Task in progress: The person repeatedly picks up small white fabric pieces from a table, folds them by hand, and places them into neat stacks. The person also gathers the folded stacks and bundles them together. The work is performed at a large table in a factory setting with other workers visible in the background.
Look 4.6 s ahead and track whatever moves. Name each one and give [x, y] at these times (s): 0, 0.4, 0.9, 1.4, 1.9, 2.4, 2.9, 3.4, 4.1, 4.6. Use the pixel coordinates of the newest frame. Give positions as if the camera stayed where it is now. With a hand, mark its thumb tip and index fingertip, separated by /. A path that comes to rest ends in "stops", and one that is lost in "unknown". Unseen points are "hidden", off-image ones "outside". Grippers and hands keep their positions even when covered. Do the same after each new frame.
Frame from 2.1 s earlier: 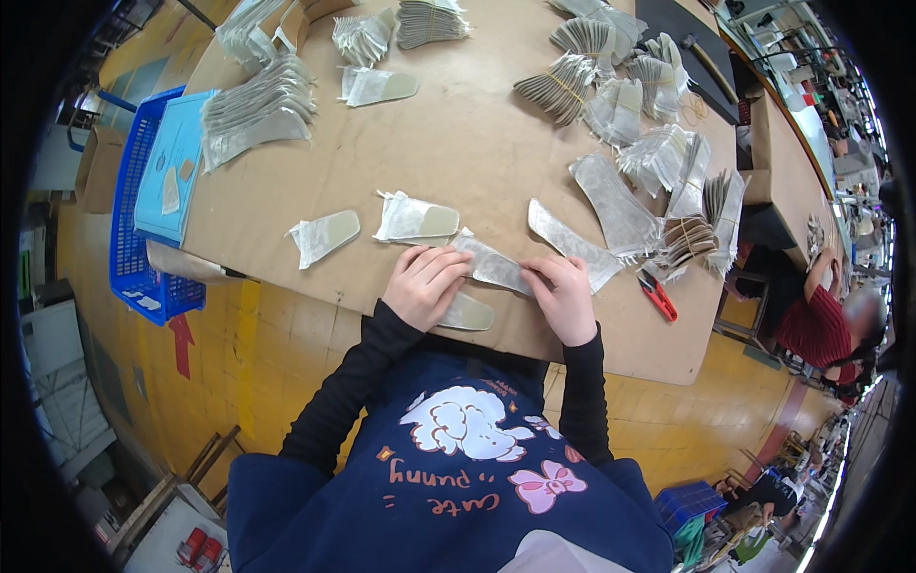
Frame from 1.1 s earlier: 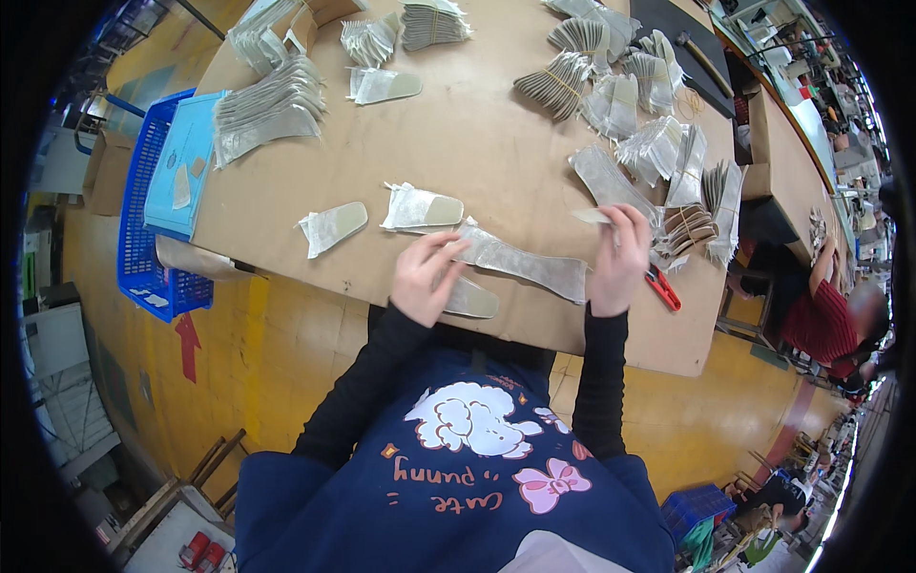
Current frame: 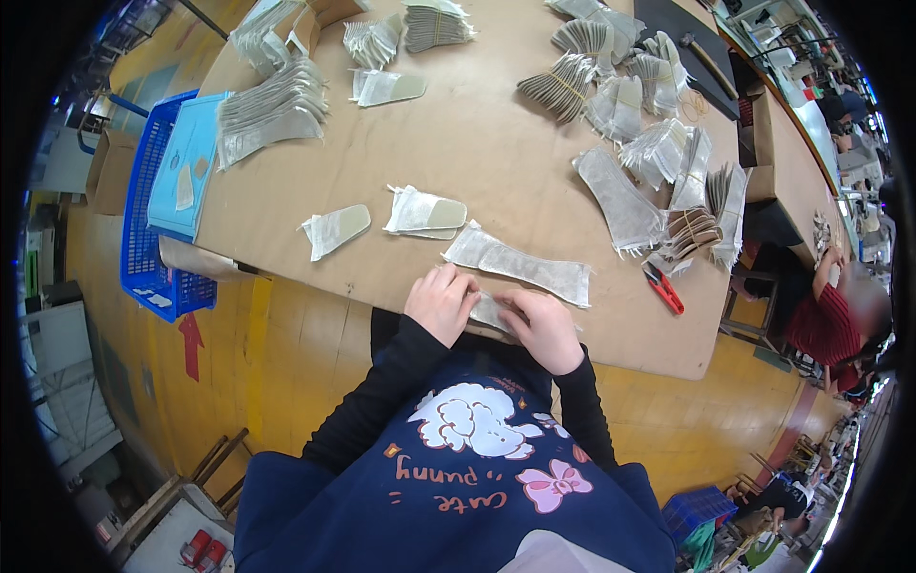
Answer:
long gray-white fabric piece: [532, 269] [595, 317] [522, 282] [320, 144] [272, 126] [266, 143] hidden hidden hidden hidden
long gray-white fabric piece: [495, 312] [537, 267] [519, 279] [322, 148] [272, 126] hidden hidden hidden hidden hidden
short olive-tipped fabric piece: [336, 231] [336, 231] [336, 231] [336, 231] [336, 231] [336, 231] [336, 231] [336, 231] [344, 227] [455, 303]
long gray-white fabric piece: hidden hidden hidden hidden [628, 202] [628, 202] [606, 186] [606, 184] [605, 191] [587, 248]
left hand: [474, 296]/[471, 287] [509, 282]/[521, 257] [511, 282]/[509, 273] [300, 160]/[301, 148] [258, 139]/[257, 105] [402, 277]/[415, 262] [441, 284]/[444, 274] [442, 284]/[448, 276] [347, 237]/[330, 203] [448, 323]/[436, 296]
right hand: [502, 317]/[501, 305] [609, 340]/[618, 301] [524, 295]/[541, 263] [546, 287]/[549, 265] [621, 260]/[630, 241] [704, 260]/[703, 250] [594, 209]/[616, 187] [600, 208]/[615, 190] [601, 209]/[613, 189] [594, 261]/[595, 238]

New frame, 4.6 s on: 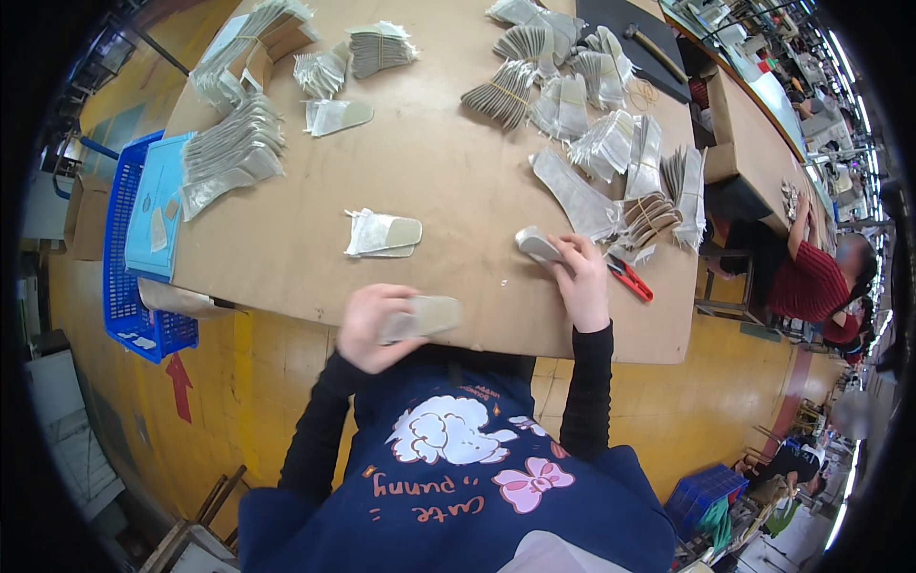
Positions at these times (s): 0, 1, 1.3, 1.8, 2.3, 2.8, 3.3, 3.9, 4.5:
short olive-tipped fabric piece: [421, 317] [442, 315] [442, 315] [450, 317] [453, 326] hidden hidden hidden hidden
short olive-tipped fabric piece: hidden [458, 270] [458, 270] [458, 270] [458, 266] [453, 265] [529, 217] [495, 210] hidden
long gray-white fabric piece: [544, 248] [475, 330] [475, 329] [499, 334] [495, 333] [495, 333] [515, 339] [490, 275] [242, 205]
long gray-white fabric piece: hidden [560, 269] [560, 269] [548, 252] [503, 285] [483, 276] [551, 247] [494, 258] [246, 204]
left hand: [417, 338]/[402, 312] [445, 335]/[447, 328] [450, 338]/[454, 324] [460, 333]/[456, 323] [449, 285]/[448, 277] [456, 279]/[454, 266] [501, 327]/[507, 295] [481, 284]/[479, 260] [244, 205]/[238, 203]
right hand: [555, 261]/[553, 238] [490, 340]/[490, 325] [488, 336]/[488, 323] [538, 264]/[551, 243] [510, 287]/[500, 274] [494, 275]/[488, 266] [562, 259]/[566, 232] [496, 297]/[509, 256] [514, 272]/[526, 240]

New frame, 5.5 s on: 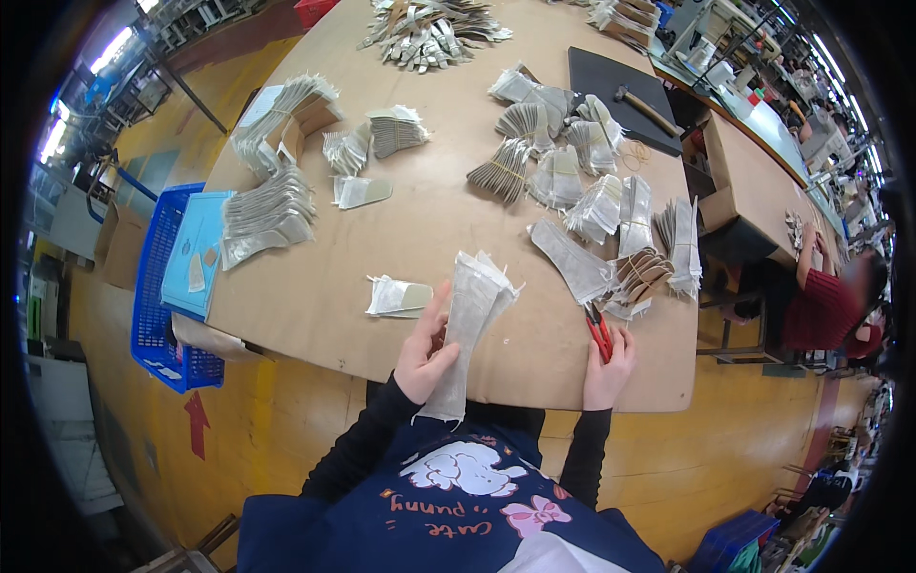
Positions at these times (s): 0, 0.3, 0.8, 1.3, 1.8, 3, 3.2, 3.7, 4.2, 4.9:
long gray-white fabric piece: [461, 337] [477, 335] [475, 338] [322, 270] [279, 242] [269, 246] stops
long gray-white fabric piece: [464, 329] [479, 331] [480, 334] [324, 265] [280, 242] hidden hidden hidden hidden hidden
short olive-tipped fabric piece: [362, 191] [362, 191] [362, 191] [362, 191] [362, 191] [362, 191] [362, 191] [362, 191] [362, 191] [391, 236]
long gray-white fabric piece: hidden hidden [568, 256] [568, 256] [568, 256] [556, 243] [551, 244] [483, 271] [489, 262] [524, 254]
left hand: [454, 347]/[446, 287] [455, 360]/[471, 309] [455, 363]/[469, 316] [329, 283]/[306, 257] [272, 251]/[263, 247] [312, 325]/[297, 309] [313, 324]/[299, 311] [318, 321]/[315, 313] [367, 253]/[366, 227] [379, 255]/[390, 227]
right hand: [595, 342]/[610, 329] [517, 336]/[525, 325] [525, 316]/[530, 319] [509, 326]/[511, 323] [494, 332]/[496, 330] [559, 261]/[572, 243] [552, 267]/[562, 251] [500, 278]/[493, 257] [500, 272]/[499, 253] [514, 265]/[529, 239]

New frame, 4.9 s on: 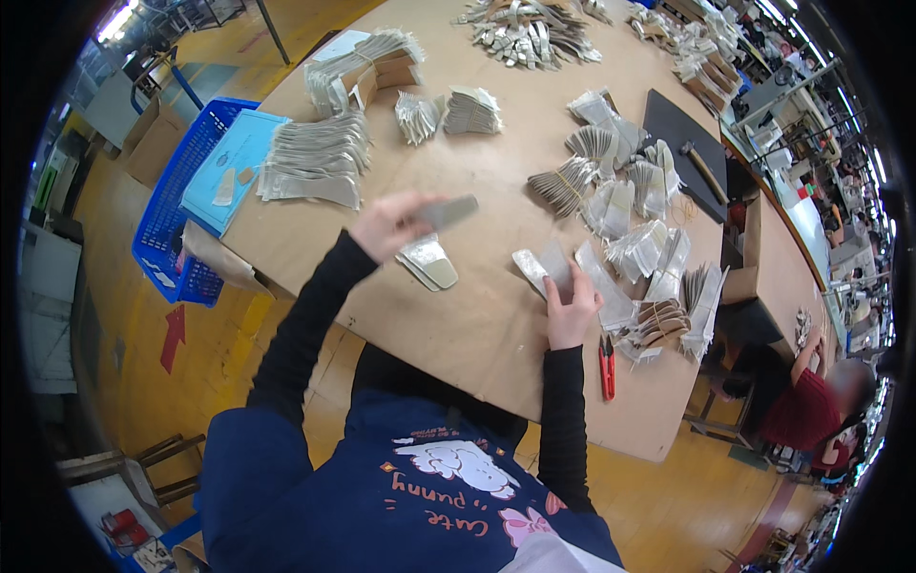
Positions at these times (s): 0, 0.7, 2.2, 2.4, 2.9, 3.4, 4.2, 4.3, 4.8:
short olive-tipped fabric piece: [441, 215] [463, 337] [452, 329] [449, 328] hidden hidden hidden hidden hidden
short olive-tipped fabric piece: hidden hidden [486, 292] [486, 292] [493, 304] [479, 300] [586, 285] [611, 287] [491, 265]
long gray-white fabric piece: [558, 274] [542, 356] [476, 350] [494, 360] [499, 364] [499, 364] [505, 372] [505, 342] [484, 325]
long gray-white fabric piece: [532, 272] [532, 272] [532, 272] [532, 269] [538, 307] [498, 309] [592, 322] [588, 330] [482, 307]
left hand: [422, 230]/[442, 206] [453, 320]/[456, 317] [461, 353]/[458, 339] [461, 350]/[456, 338] [475, 318]/[489, 295] [475, 313]/[489, 301] [477, 367]/[486, 346] [474, 356]/[476, 340] [484, 330]/[489, 319]
right hand: [545, 281]/[567, 261] [529, 373]/[551, 343] [488, 354]/[493, 343] [529, 305]/[543, 285] [544, 333]/[552, 299] [513, 325]/[514, 310] [594, 337]/[608, 314] [590, 352]/[611, 326] [489, 348]/[504, 311]

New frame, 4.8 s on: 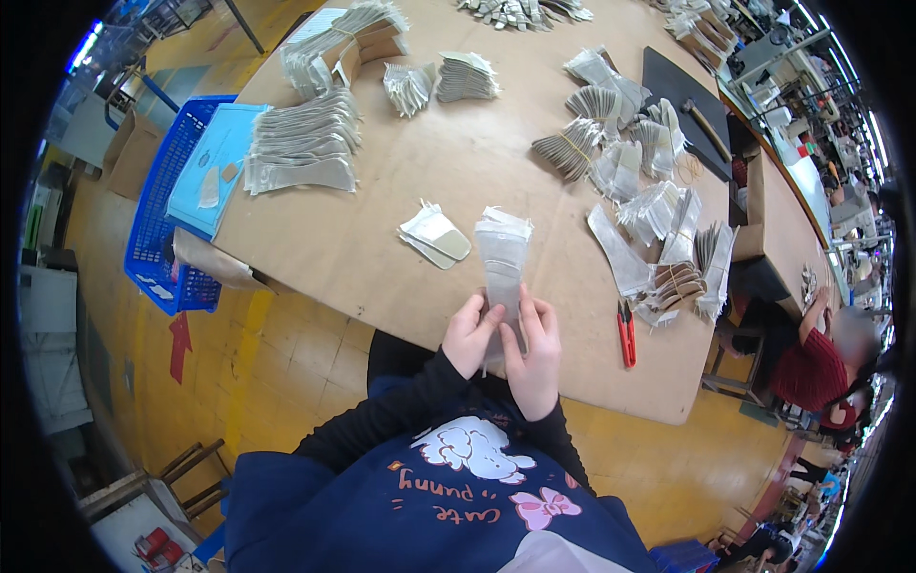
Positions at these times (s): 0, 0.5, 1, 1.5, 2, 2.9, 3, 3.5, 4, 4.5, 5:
long gray-white fabric piece: [501, 301] [308, 198] [308, 181] hidden hidden hidden hidden hidden hidden hidden hidden
long gray-white fabric piece: [502, 286] [302, 200] [302, 183] stops
short olive-tipped fabric piece: [437, 233] [437, 233] [437, 233] [437, 233] [437, 233] [439, 234] [451, 238] [478, 284] [465, 296] stops
long gray-white fabric piece: [618, 251] [618, 251] [618, 251] [618, 251] [618, 251] [558, 275] [509, 289] [590, 331] [504, 322] [489, 324] [492, 328]
left hand: [501, 305]/[504, 293] [297, 193]/[302, 189] [311, 180]/[269, 196] [296, 189]/[260, 202] [307, 246]/[291, 233] [426, 244]/[408, 215] [451, 249]/[435, 215] [481, 297]/[473, 281] [467, 308]/[470, 284] [464, 306]/[466, 293] [469, 308]/[468, 292]

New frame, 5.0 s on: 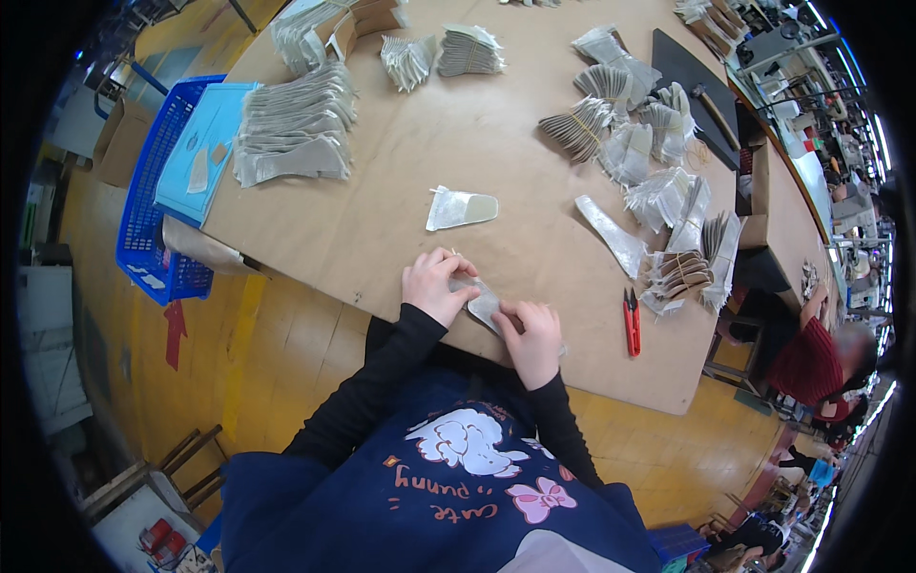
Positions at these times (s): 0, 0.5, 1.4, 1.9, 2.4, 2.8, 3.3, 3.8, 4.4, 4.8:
short olive-tipped fabric piece: [465, 284] [459, 287] [459, 287] [459, 287] [461, 296] [517, 202] [504, 194] hidden hidden hidden
short olive-tipped fabric piece: [462, 209] [476, 210] [470, 221] [474, 222] [597, 163] [531, 162] [518, 189] [464, 209] hidden hidden
long gray-white fabric piece: [494, 314] [514, 327] [514, 327] [514, 327] [514, 330] [502, 228] [514, 232] [484, 294] [410, 254] [309, 166]
long gray-white fabric piece: [613, 236] [558, 239] [509, 235] [509, 237] [599, 215] [526, 230] [521, 225] [484, 295] [410, 254] [309, 166]
left hand: [471, 292]/[470, 276] [460, 240]/[461, 209] [460, 243]/[475, 223] [479, 238]/[473, 236] [478, 327]/[497, 283] [510, 235]/[494, 207] [508, 247]/[491, 221] [468, 254]/[490, 238] [380, 251]/[386, 241] [294, 183]/[289, 139]
right hand: [498, 320]/[505, 308] [564, 249]/[558, 222] [506, 244]/[504, 227] [502, 242]/[501, 224] [608, 214]/[616, 196] [540, 231]/[546, 202] [531, 245]/[541, 215] [488, 267]/[487, 252] [515, 255]/[513, 247] [500, 262]/[499, 259]

